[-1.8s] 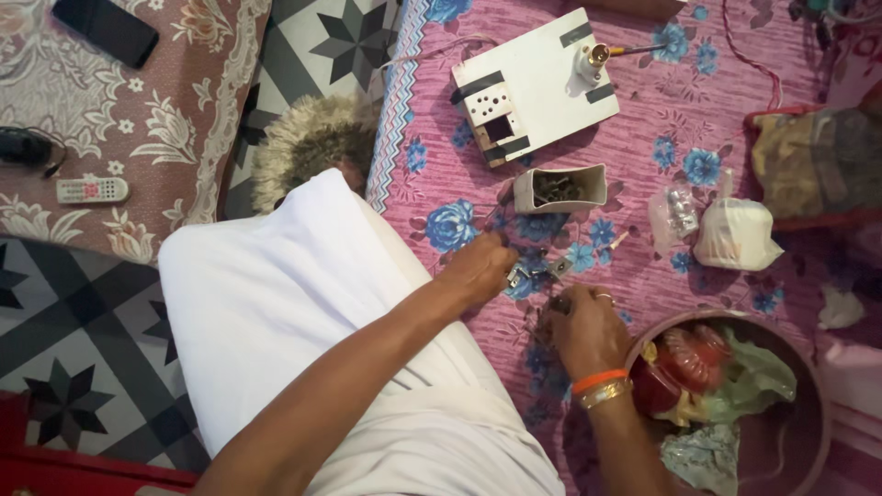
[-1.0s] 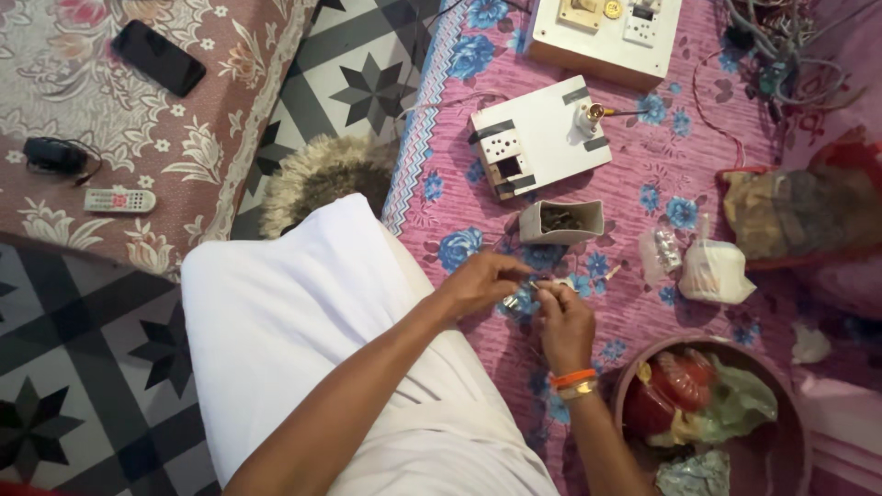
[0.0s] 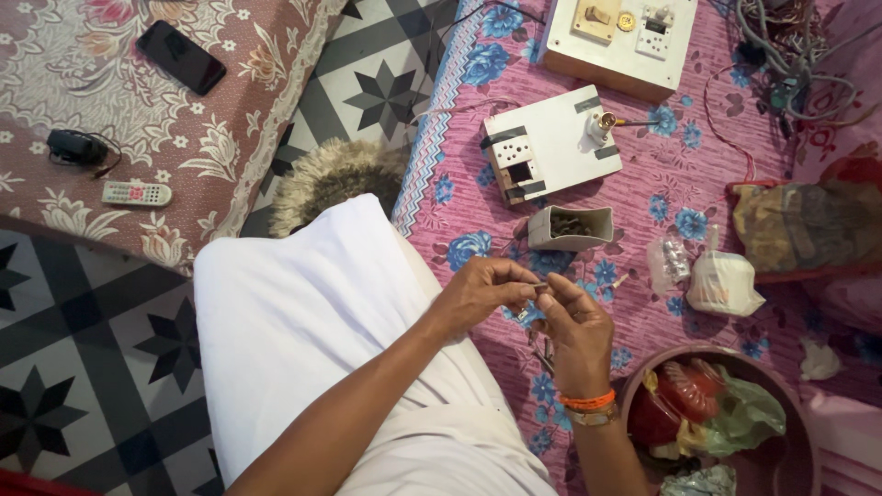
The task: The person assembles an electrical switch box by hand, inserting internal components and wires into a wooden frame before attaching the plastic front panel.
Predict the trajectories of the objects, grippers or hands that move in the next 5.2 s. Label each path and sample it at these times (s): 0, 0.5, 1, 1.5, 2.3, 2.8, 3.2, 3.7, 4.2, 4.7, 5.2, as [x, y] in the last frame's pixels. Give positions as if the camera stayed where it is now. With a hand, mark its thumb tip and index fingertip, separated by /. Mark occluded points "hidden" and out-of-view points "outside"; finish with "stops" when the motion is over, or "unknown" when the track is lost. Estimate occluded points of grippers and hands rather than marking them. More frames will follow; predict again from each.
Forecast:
small metal clip with screw: [539, 287] [522, 308] [498, 317] [499, 318] [514, 302] [512, 307] [512, 317] [507, 335] [513, 324] [507, 319] hidden
left hand: [531, 289]/[539, 287] [512, 314]/[515, 310] [495, 310]/[503, 306] [498, 308]/[503, 303] [506, 301]/[511, 298] [508, 310]/[513, 308] [506, 317]/[507, 320] [507, 327]/[502, 319] [516, 324]/[507, 314] [511, 320]/[495, 323] [498, 322]/[487, 324]
right hand: [546, 297]/[548, 275] [539, 294]/[536, 283] [506, 313]/[515, 300] [508, 315]/[512, 307] [516, 313]/[515, 297] [522, 308]/[511, 318] [520, 329]/[515, 317] [518, 332]/[502, 334] [531, 330]/[502, 336] [512, 341]/[506, 325] [516, 355]/[511, 349]

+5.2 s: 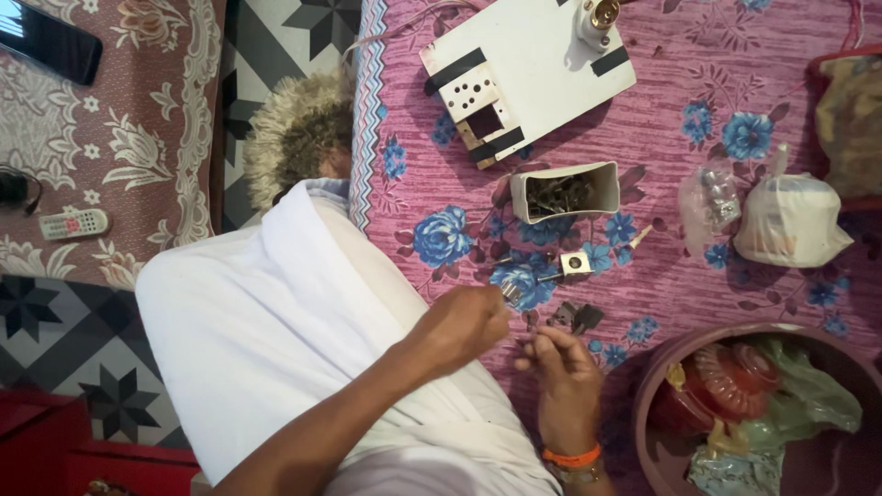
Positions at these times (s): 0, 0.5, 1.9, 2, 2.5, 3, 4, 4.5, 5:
left hand: [504, 319]/[493, 318] [480, 269]/[479, 252] [457, 28]/outside outside outside outside outside outside outside
right hand: [539, 340]/[533, 330] [526, 355]/[522, 342] [508, 100]/[494, 125] [520, 76]/[504, 102] outside/[643, 26] [696, 23]/[686, 28] outside outside outside

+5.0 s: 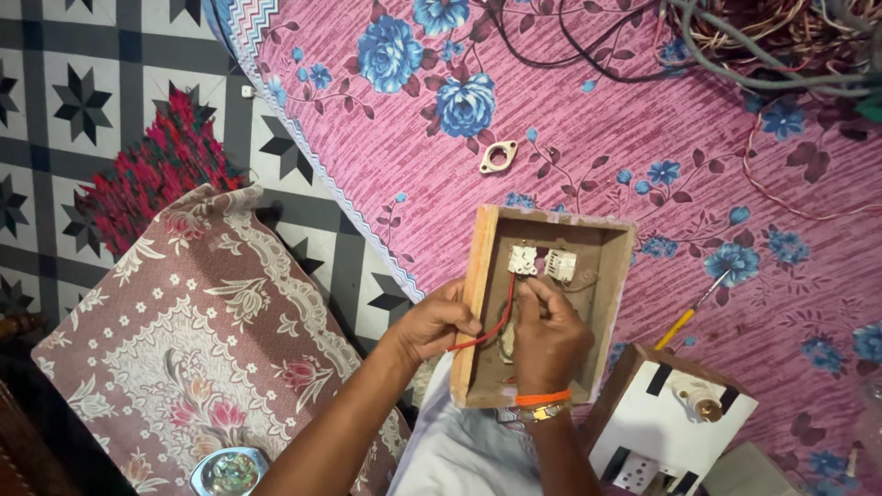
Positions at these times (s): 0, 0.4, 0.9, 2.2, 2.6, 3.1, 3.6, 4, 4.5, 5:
left hand: [474, 327]/[508, 288] [473, 330]/[506, 295] [473, 334]/[503, 301] [478, 330]/[507, 293] [476, 328]/[506, 290] [478, 341]/[511, 298] [477, 338]/[503, 297] [467, 324]/[500, 289] [468, 332]/[502, 299] [605, 359]/[560, 281]

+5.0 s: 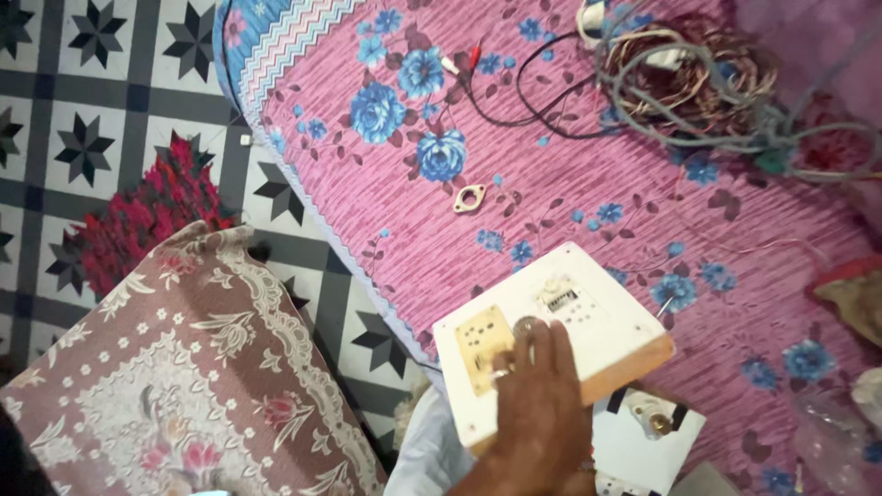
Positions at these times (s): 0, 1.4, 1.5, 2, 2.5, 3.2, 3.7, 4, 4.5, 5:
wooden switch box with white front panel: [549, 342] [486, 253] [490, 251] [474, 259] [484, 271] [477, 280] [488, 281] [492, 279] [523, 282] [536, 256]
left hand: [595, 392]/[552, 318] [478, 299]/[493, 238] [481, 295]/[495, 236] [446, 263]/[465, 252] [444, 259]/[459, 252] [452, 271]/[476, 257] [461, 277]/[485, 265] [478, 284]/[494, 275] [509, 308]/[513, 267] [530, 318]/[503, 295]
right hand: [521, 336]/[531, 323] [526, 343]/[523, 330] [561, 316]/[559, 305] [618, 309]/[613, 341] [545, 258]/[546, 245] [522, 220]/[528, 216] [540, 228]/[546, 225] [550, 227]/[554, 226] [617, 301]/[621, 289] [711, 495]/[720, 477]

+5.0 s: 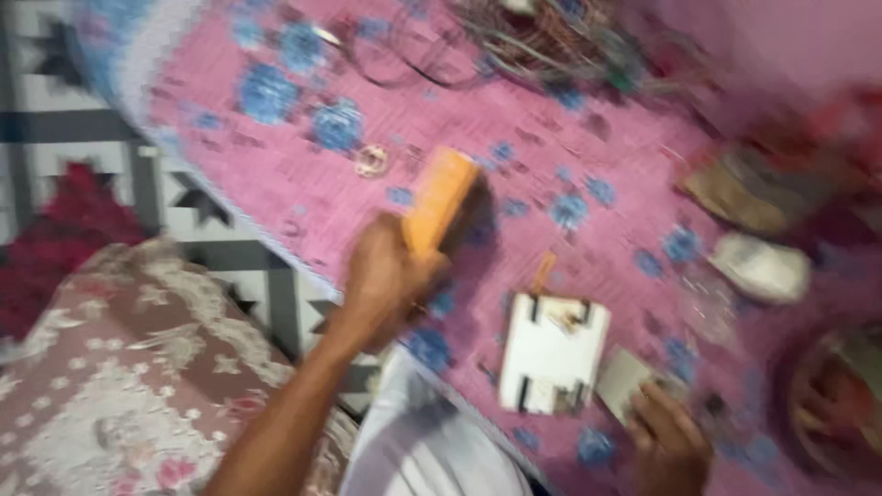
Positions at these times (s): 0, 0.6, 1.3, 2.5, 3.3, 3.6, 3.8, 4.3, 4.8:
wooden switch box with white front panel: [441, 220] [487, 262] [500, 254] stops
small open cardboard box: [631, 386] [631, 386] [631, 386] outside outside [664, 491] outside [659, 494] [667, 495]
left hand: [440, 264]/[413, 253] [550, 323]/[536, 273] [571, 488]/[541, 478] outside outside outside outside outside outside
right hand: [639, 404]/[642, 386] [733, 446]/[730, 437] [752, 409]/[734, 396] [663, 459]/[651, 468] [702, 438]/[697, 448] [725, 431]/[712, 438] [733, 435]/[710, 437] [698, 436]/[686, 427] [700, 485]/[699, 483]

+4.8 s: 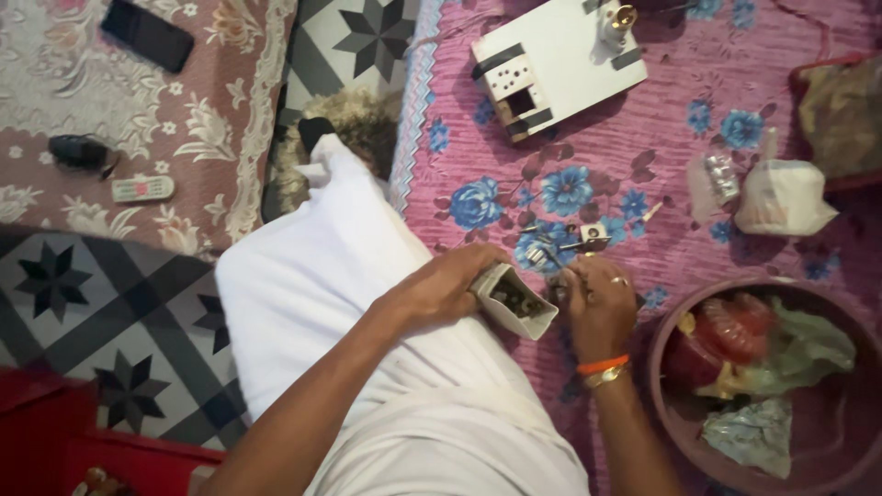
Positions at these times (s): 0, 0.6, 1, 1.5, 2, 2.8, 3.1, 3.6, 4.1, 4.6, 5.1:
small open cardboard box: [514, 300] [579, 315] [536, 301] [510, 285] [494, 273] [488, 268] [485, 263] [479, 264] [480, 247] [506, 273] [552, 295]
bunch of metal clips and screws: [557, 287] [580, 281] [594, 278] [594, 277] [574, 273] [564, 258] [566, 253] [568, 248] [571, 258] [622, 257] [634, 289]
left hand: [476, 302]/[504, 266] [624, 266]/[591, 252] [503, 313]/[517, 254] [466, 298]/[492, 255] [457, 275]/[483, 238] [457, 275]/[473, 241] [461, 279]/[470, 238] [459, 275]/[471, 235] [450, 268]/[458, 221] [484, 288]/[488, 241] [529, 311]/[545, 265]
right hand: [569, 273]/[574, 265] [606, 277]/[583, 258] [626, 273]/[615, 244] [648, 272]/[624, 240] [635, 279]/[632, 242] [558, 294]/[581, 246] [588, 270]/[603, 239] [549, 263]/[605, 217] [556, 270]/[568, 246] [608, 244]/[622, 237] [605, 275]/[629, 270]

